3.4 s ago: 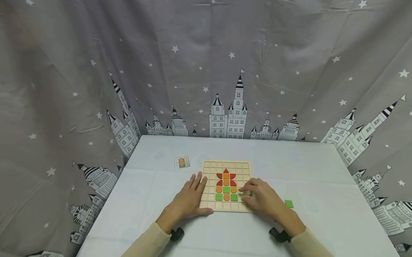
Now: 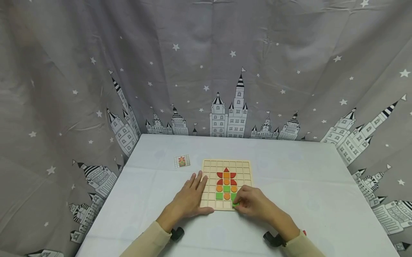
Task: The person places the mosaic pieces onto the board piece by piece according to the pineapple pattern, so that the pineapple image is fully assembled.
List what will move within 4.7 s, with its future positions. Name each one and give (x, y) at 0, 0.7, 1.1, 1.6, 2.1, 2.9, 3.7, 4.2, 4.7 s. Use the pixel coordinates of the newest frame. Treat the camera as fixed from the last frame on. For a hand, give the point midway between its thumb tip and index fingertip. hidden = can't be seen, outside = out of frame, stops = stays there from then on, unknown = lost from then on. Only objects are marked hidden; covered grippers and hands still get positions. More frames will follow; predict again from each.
green square mosaic piece: (235, 206) (229, 204) stops
red quarter-circle mosaic piece: (279, 216) (279, 216) (279, 216) (279, 216) (279, 216) (279, 216) (278, 214) (272, 209) (261, 204)

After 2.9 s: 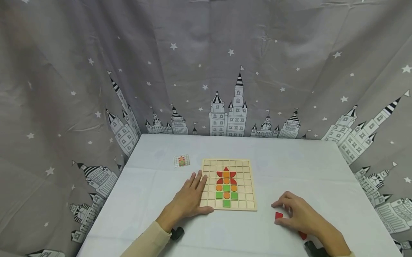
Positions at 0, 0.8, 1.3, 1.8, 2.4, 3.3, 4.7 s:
red quarter-circle mosaic piece: (279, 216) (278, 213) (272, 208) (261, 204) (242, 203) (235, 205) (234, 203)
right hand: (261, 214) (261, 215) (255, 210) (246, 205) (227, 205) stops

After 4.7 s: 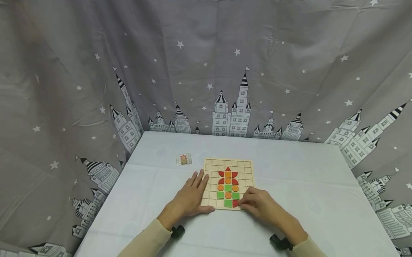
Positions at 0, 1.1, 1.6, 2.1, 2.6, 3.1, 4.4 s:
red quarter-circle mosaic piece: hidden (303, 233) (297, 228) (291, 222) (281, 212) (266, 202) (223, 198)
right hand: (228, 206) (285, 231) unknown

